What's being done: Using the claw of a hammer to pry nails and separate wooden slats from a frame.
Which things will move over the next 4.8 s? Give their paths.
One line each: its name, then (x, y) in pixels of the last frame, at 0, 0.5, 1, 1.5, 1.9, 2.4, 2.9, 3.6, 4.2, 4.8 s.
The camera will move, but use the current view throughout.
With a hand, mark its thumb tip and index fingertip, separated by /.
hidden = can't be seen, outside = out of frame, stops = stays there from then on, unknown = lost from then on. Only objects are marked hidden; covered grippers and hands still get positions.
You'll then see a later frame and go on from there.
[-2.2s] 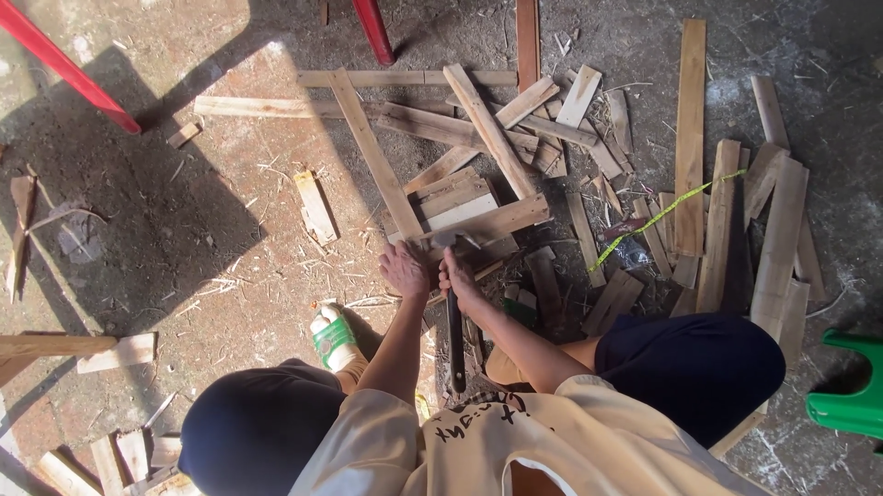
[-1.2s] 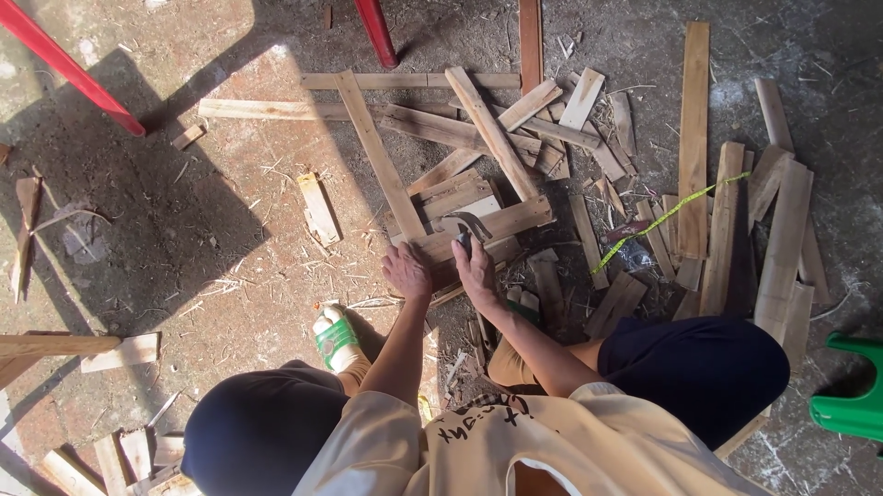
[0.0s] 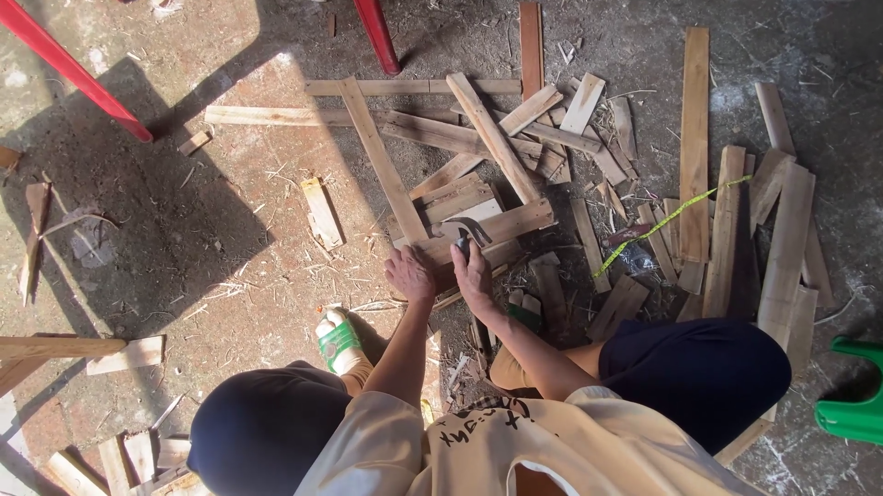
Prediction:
claw hammer with black handle: (464, 251) (448, 256) (459, 250) (448, 253) (447, 254) (454, 246) (520, 248) (549, 291) (556, 295) (556, 295)
left hand: (417, 247)/(416, 258) (416, 245)/(415, 257) (415, 245)/(413, 255) (416, 244)/(414, 255) (415, 242)/(414, 256) (415, 243)/(413, 254) (408, 244)/(409, 253) (416, 233)/(415, 238) (420, 236)/(416, 237) (425, 243)/(414, 250)
right hand: (452, 245)/(461, 245) (431, 255)/(444, 257) (445, 248)/(456, 250) (432, 253)/(447, 251) (435, 255)/(447, 250) (443, 244)/(451, 245) (510, 260)/(515, 255) (540, 278)/(556, 283) (528, 196)/(542, 204) (526, 201)/(539, 206)

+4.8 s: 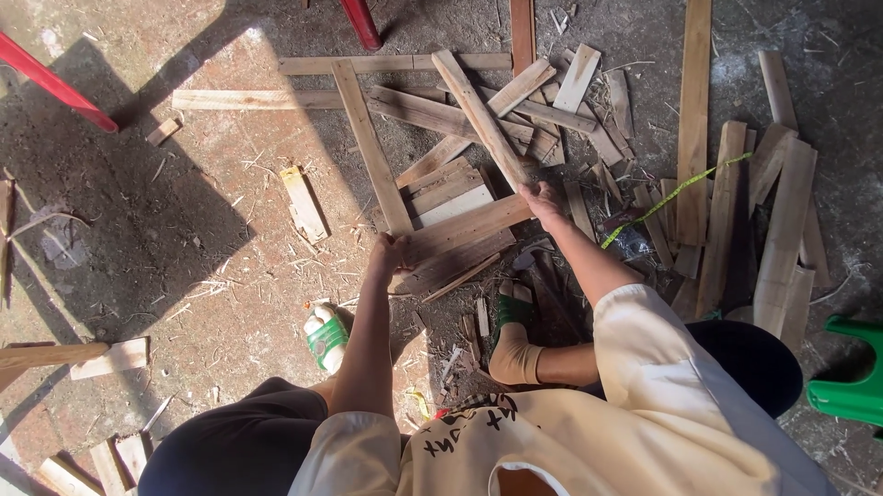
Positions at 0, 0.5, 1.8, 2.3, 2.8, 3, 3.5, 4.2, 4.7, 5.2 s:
claw hammer with black handle: (546, 281) (545, 271) (542, 251) (447, 254) (449, 253) (440, 250) (448, 249) (442, 293) stops
right hand: (514, 186)/(528, 190) (538, 245)/(551, 246) (550, 263)/(551, 248) (442, 269)/(448, 249) (437, 263)/(447, 249) (429, 264)/(441, 255) (433, 259)/(444, 249) (446, 253)/(436, 270) (438, 260)/(433, 278) (439, 258)/(433, 275)

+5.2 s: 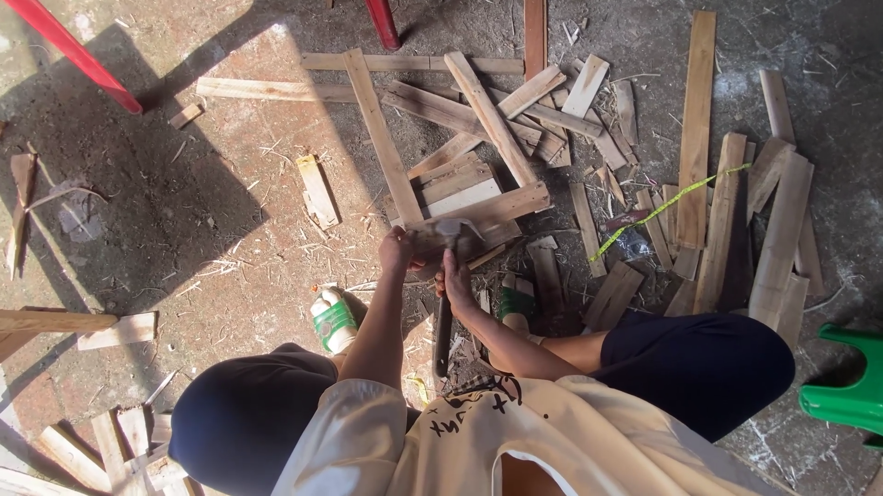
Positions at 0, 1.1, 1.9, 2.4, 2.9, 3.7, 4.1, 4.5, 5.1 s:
claw hammer with black handle: (447, 291) (451, 292) (451, 286) (459, 281) (452, 279) (468, 241) (461, 240) (464, 272) (471, 264)
right hand: (449, 249)/(441, 266) (459, 250)/(450, 267) (445, 247)/(443, 265) (461, 246)/(454, 261) (440, 251)/(443, 263) (457, 243)/(461, 253) (453, 243)/(453, 254) (453, 246)/(453, 261) (468, 238)/(466, 252)

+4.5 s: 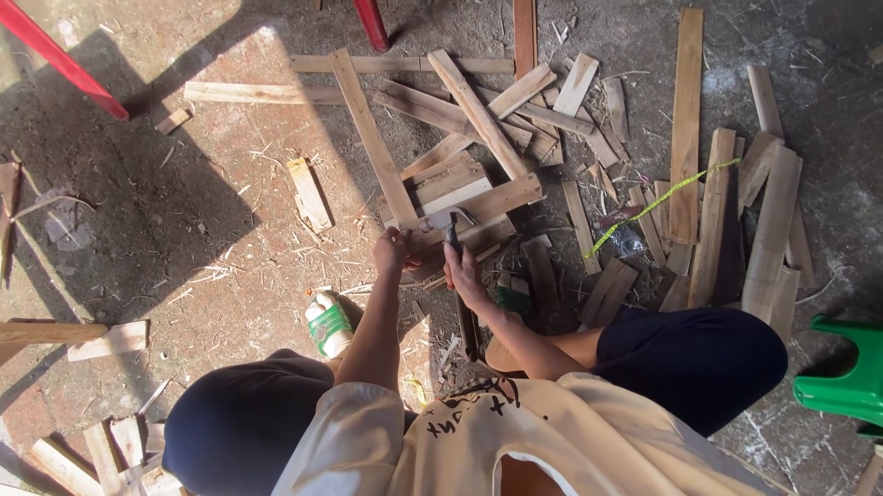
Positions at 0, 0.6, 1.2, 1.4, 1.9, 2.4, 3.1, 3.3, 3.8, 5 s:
claw hammer with black handle: (458, 269) (465, 260) (444, 241) (455, 240) (443, 241) (438, 241) (445, 237) (459, 235) (463, 234) (452, 236)
right hand: (447, 243)/(447, 258) (462, 234)/(460, 249) (433, 248)/(446, 244) (441, 246)/(454, 240) (429, 252)/(446, 244) (428, 250)/(444, 243) (431, 245)/(444, 241) (444, 239)/(457, 234) (446, 238)/(463, 227) (442, 243)/(453, 247)

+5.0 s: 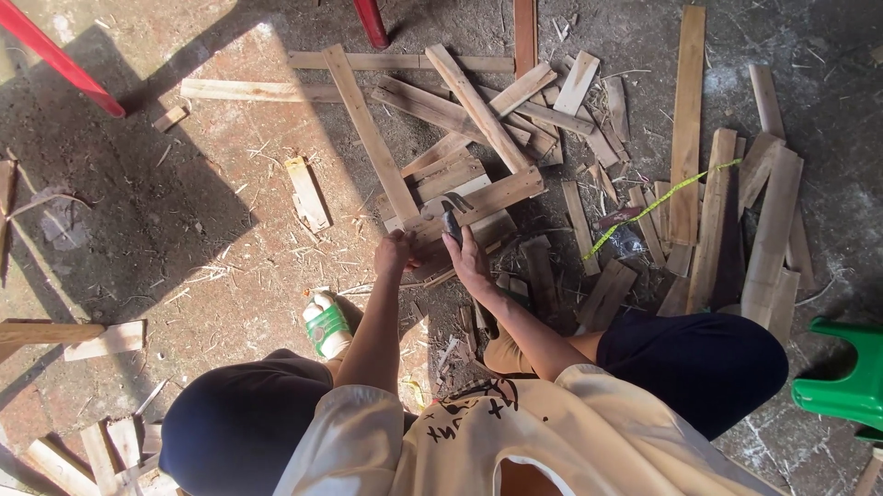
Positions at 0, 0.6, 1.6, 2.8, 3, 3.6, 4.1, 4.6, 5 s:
claw hammer with black handle: (453, 229) (466, 222) (450, 232) (558, 253) (555, 266) (567, 260) stops
left hand: (419, 236)/(416, 244) (420, 235)/(418, 244) (419, 235)/(418, 245) (403, 209)/(410, 214) (414, 218)/(411, 217) (418, 224)/(411, 223) (418, 235)/(411, 243) stops
right hand: (443, 235)/(454, 239) (452, 227)/(464, 224) (435, 239)/(452, 229) (552, 240)/(552, 251) (548, 243)/(560, 248) (566, 240)/(576, 254) (632, 170)/(637, 178) (649, 267)/(648, 266) (644, 264)/(660, 258)

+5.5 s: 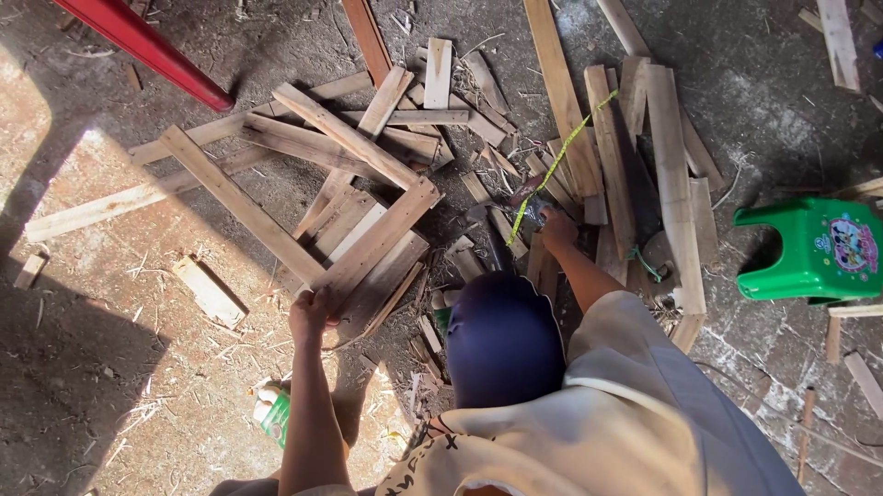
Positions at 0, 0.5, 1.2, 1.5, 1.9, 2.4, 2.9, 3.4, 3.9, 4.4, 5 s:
left hand: (332, 292)/(328, 306) (329, 294)/(328, 307) (328, 294)/(327, 307) (328, 294)/(328, 307) (325, 293)/(327, 306) (329, 295)/(325, 304) (325, 299)/(321, 314) (315, 301)/(313, 310) stops
right hand: (541, 212)/(541, 210) (542, 210)/(548, 216) (545, 213)/(544, 217) (549, 201)/(547, 202) (492, 161)/(489, 155) (534, 211)/(538, 216) (540, 222)/(542, 225) (553, 222)/(556, 224) (537, 226)/(537, 219) (535, 228)/(541, 230) (523, 191)/(525, 196)

